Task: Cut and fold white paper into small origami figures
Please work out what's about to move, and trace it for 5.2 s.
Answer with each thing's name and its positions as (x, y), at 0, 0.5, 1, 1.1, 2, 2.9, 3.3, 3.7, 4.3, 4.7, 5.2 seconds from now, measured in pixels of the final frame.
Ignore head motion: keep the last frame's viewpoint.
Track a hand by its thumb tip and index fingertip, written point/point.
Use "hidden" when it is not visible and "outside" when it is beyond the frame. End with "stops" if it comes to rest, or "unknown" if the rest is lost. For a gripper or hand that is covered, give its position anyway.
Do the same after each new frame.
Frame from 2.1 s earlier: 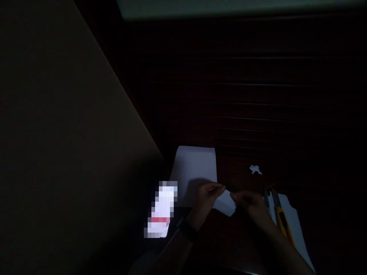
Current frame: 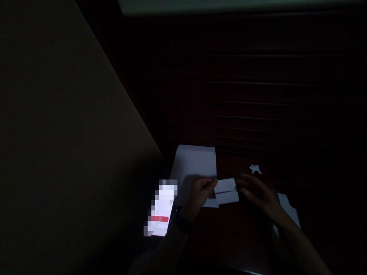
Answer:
small creased white origami paper: (226, 191) (229, 191) (231, 193) (231, 192) (230, 191) (229, 201) (228, 204) (221, 202) (218, 192) (223, 185) (221, 192)
left hand: (219, 182)/(219, 187) (226, 191)/(225, 192) (222, 190)/(225, 187) (221, 187)/(225, 186) (228, 193)/(225, 193) (226, 190)/(227, 195) (225, 188)/(226, 195) (222, 186)/(220, 194) (217, 180)/(218, 185) (221, 184)/(223, 181) (216, 181)/(218, 173)
right hand: (245, 191)/(241, 178) (236, 191)/(233, 184) (242, 192)/(239, 191) (242, 189)/(238, 189) (238, 190)/(237, 195) (232, 192)/(231, 197) (228, 196)/(234, 207) (224, 201)/(227, 211) (223, 203)/(223, 192) (234, 190)/(229, 186) (231, 192)/(227, 185)

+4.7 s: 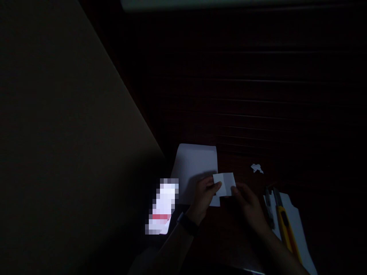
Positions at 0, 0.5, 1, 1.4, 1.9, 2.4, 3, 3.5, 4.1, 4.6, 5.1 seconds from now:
small creased white origami paper: (224, 184) (223, 191) (225, 193) (224, 190) (227, 189) (237, 204) (242, 209) (245, 208) (237, 201) (231, 196) (227, 200)
left hand: (223, 183)/(224, 180) (217, 180)/(220, 172) (230, 193)/(226, 175) (215, 177)/(217, 178) (215, 176)/(214, 171) (227, 187)/(229, 191) (226, 194)/(228, 194) (221, 186)/(225, 188) (221, 180)/(225, 178) (225, 187)/(227, 194) (226, 196)/(228, 197)
right hand: (235, 189)/(231, 185) (233, 191)/(229, 184) (237, 192)/(234, 191) (244, 192)/(243, 195) (237, 195)/(236, 188) (237, 192)/(235, 186) (241, 197)/(235, 188) (245, 195)/(240, 193) (241, 189)/(237, 186) (239, 185)/(235, 180) (239, 190)/(237, 192)

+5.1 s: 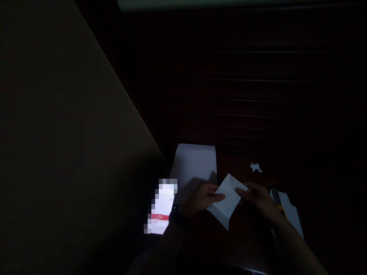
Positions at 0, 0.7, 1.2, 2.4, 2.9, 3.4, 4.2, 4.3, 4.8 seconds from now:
small creased white origami paper: (227, 200) (227, 206) (228, 209) (222, 210) (223, 173) (223, 182) (243, 174) (244, 174) (238, 180)
left hand: (226, 197)/(227, 197) (222, 196)/(228, 189) (222, 197)/(228, 191) (225, 193)/(228, 194) (226, 184)/(230, 187) (220, 181)/(223, 185) (227, 188)/(230, 186) (227, 187)/(230, 186) (227, 186)/(226, 179)
right hand: (239, 190)/(237, 192) (249, 197)/(238, 186) (252, 198)/(243, 195) (237, 197)/(232, 195) (239, 182)/(234, 179) (231, 191)/(233, 174) (242, 182)/(241, 183) (242, 182)/(241, 183) (234, 186)/(235, 187)

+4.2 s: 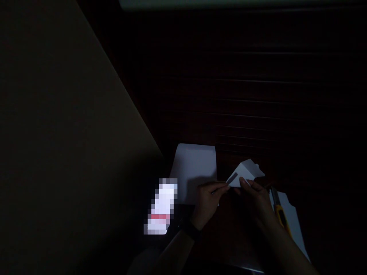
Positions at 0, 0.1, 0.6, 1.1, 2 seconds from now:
small creased white origami paper: (244, 173) (244, 173) (239, 179) (237, 179) (223, 176)
left hand: (228, 187)/(230, 186) (227, 186)/(230, 186) (228, 186)/(227, 179) (228, 187)/(229, 184) (223, 182)/(226, 189)
right hand: (243, 181)/(241, 182) (243, 182)/(242, 183) (235, 185)/(235, 187) (234, 185)/(234, 185) (226, 192)/(222, 197)

